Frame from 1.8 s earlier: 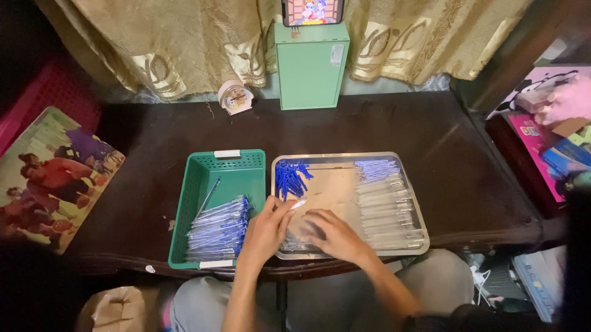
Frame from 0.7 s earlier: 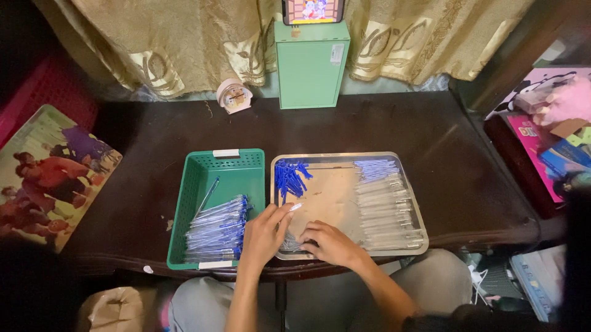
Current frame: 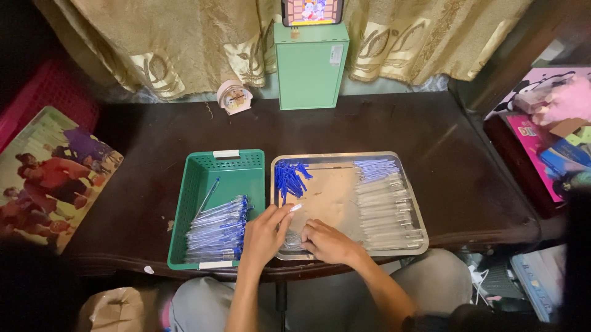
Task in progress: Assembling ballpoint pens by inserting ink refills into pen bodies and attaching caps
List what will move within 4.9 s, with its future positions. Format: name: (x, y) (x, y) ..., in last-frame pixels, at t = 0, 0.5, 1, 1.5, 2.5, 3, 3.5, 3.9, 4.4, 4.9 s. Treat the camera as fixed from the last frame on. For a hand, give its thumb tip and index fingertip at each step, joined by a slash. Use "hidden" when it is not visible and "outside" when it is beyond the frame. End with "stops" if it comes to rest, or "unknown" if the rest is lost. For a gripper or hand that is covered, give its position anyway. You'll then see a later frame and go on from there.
clear pen barrel: (288, 212) (288, 212) (288, 216) (295, 222) stops
small clear pen tip: hidden (306, 241) (314, 222) (319, 213) (314, 214) stops
left hand: (291, 214)/(295, 208) (291, 215)/(295, 208) (292, 218)/(296, 211) (303, 223)/(309, 216) (305, 226)/(308, 218) (304, 225)/(307, 220) (304, 223)/(307, 215) stops
right hand: (305, 246)/(308, 243) (305, 245)/(308, 242) (316, 225)/(310, 223) (326, 211)/(325, 203) (318, 216)/(311, 206) (327, 207)/(321, 198) (374, 166)/(371, 162) (379, 170)/(378, 167) (377, 171)/(377, 169) (382, 165)/(379, 161)

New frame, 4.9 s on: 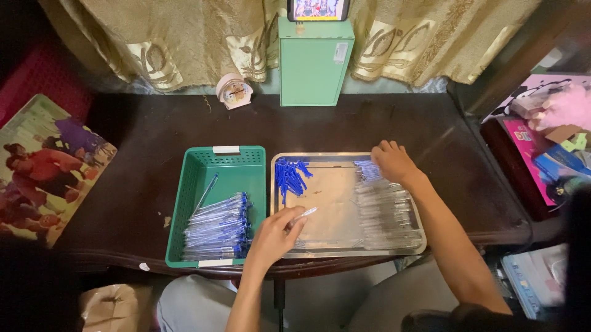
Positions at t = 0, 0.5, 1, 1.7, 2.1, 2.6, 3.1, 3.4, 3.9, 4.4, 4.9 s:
clear pen barrel: (296, 219) (296, 215) (296, 216) (297, 218) (296, 215) (295, 211) (291, 206) (291, 205) (291, 205) (292, 206) (295, 210)
thin ink refill: hidden (346, 192) (340, 195) (324, 207) (317, 201) (304, 203) (297, 199) (296, 199) (297, 199) (297, 200) (301, 203)
blue pen cap: hidden hidden hidden hidden hidden hidden hidden (304, 167) (304, 164) (305, 171) (323, 176)
left hand: (304, 221)/(306, 212) (299, 218)/(303, 212) (300, 218)/(305, 211) (302, 219)/(309, 213) (301, 218)/(303, 209) (297, 215)/(299, 208) (291, 212)/(294, 206) (291, 211)/(293, 207) (292, 213)/(295, 208) (292, 214)/(294, 209) (296, 216)/(297, 208)
right hand: (381, 165)/(379, 160) (341, 195)/(341, 195) (338, 197)/(334, 197) (329, 207)/(324, 208) (331, 204)/(320, 179) (324, 169)/(321, 156) (311, 170)/(309, 162) (308, 172)/(308, 165) (305, 172)/(308, 162) (304, 171)/(303, 159) (323, 178)/(324, 168)

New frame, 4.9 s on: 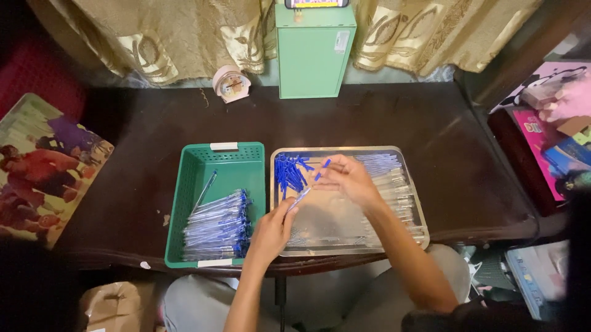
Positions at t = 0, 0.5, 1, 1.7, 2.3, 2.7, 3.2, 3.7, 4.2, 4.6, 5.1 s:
clear pen barrel: (294, 205) (296, 205) (297, 206) (298, 207) (300, 211) (300, 212) (300, 213) (271, 206) (221, 220) hidden hidden
blue pen cap: (322, 170) (324, 180) (323, 183) (316, 193) (311, 203) (315, 204) (314, 206) (285, 199) hidden hidden hidden
left hand: (294, 210)/(296, 202) (296, 211)/(299, 202) (297, 212)/(299, 202) (298, 213)/(300, 204) (299, 216)/(302, 208) (299, 216)/(306, 208) (300, 217)/(306, 207) (271, 213)/(274, 202) (225, 227)/(229, 217) (214, 233)/(218, 220) (226, 228)/(232, 211)
right hand: (322, 171)/(323, 162) (323, 181)/(328, 167) (322, 185)/(325, 169) (321, 190)/(321, 177) (321, 202)/(315, 190) (328, 201)/(321, 193) (327, 204)/(320, 196) (357, 195)/(352, 180) (372, 187)/(367, 179) (379, 186)/(374, 178) (384, 184)/(378, 176)

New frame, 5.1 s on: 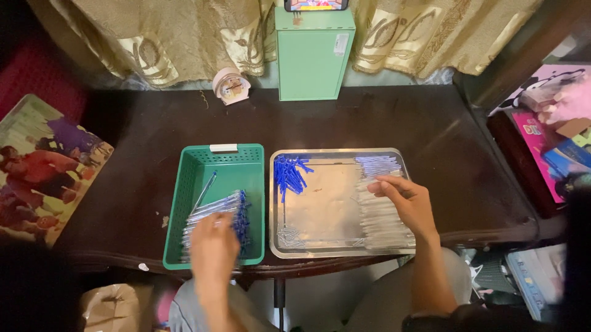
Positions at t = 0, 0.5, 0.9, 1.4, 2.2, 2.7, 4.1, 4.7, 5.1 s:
left hand: (225, 230)/(231, 213) (379, 223)/(382, 211) (380, 223)/(384, 214) (377, 220)/(379, 213) (376, 222)/(378, 212) (280, 217)/(286, 207) (290, 211)/(296, 202) stops
right hand: (382, 186)/(376, 178) (388, 182)/(384, 175) (386, 183)/(381, 176) (386, 184)/(380, 177) (383, 185)/(378, 179) (357, 193)/(353, 187) (301, 247)/(302, 242) stops

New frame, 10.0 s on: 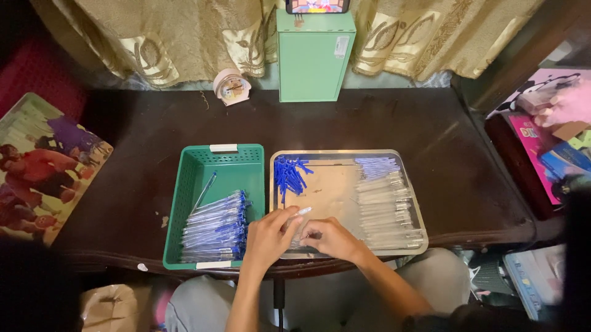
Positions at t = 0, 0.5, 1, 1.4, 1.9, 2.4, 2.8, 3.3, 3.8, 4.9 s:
small clear pen tip: hidden hidden (317, 219) (317, 215) (315, 212) (316, 214) (316, 212) (313, 209) stops
right hand: (302, 244)/(303, 240) (305, 243)/(298, 240) (320, 220)/(316, 217) (323, 213)/(311, 209) (328, 209)/(319, 205) (324, 213)/(315, 201) (333, 205)/(325, 188) (382, 166)/(381, 161) (382, 167)/(381, 163) (378, 169)/(376, 165)

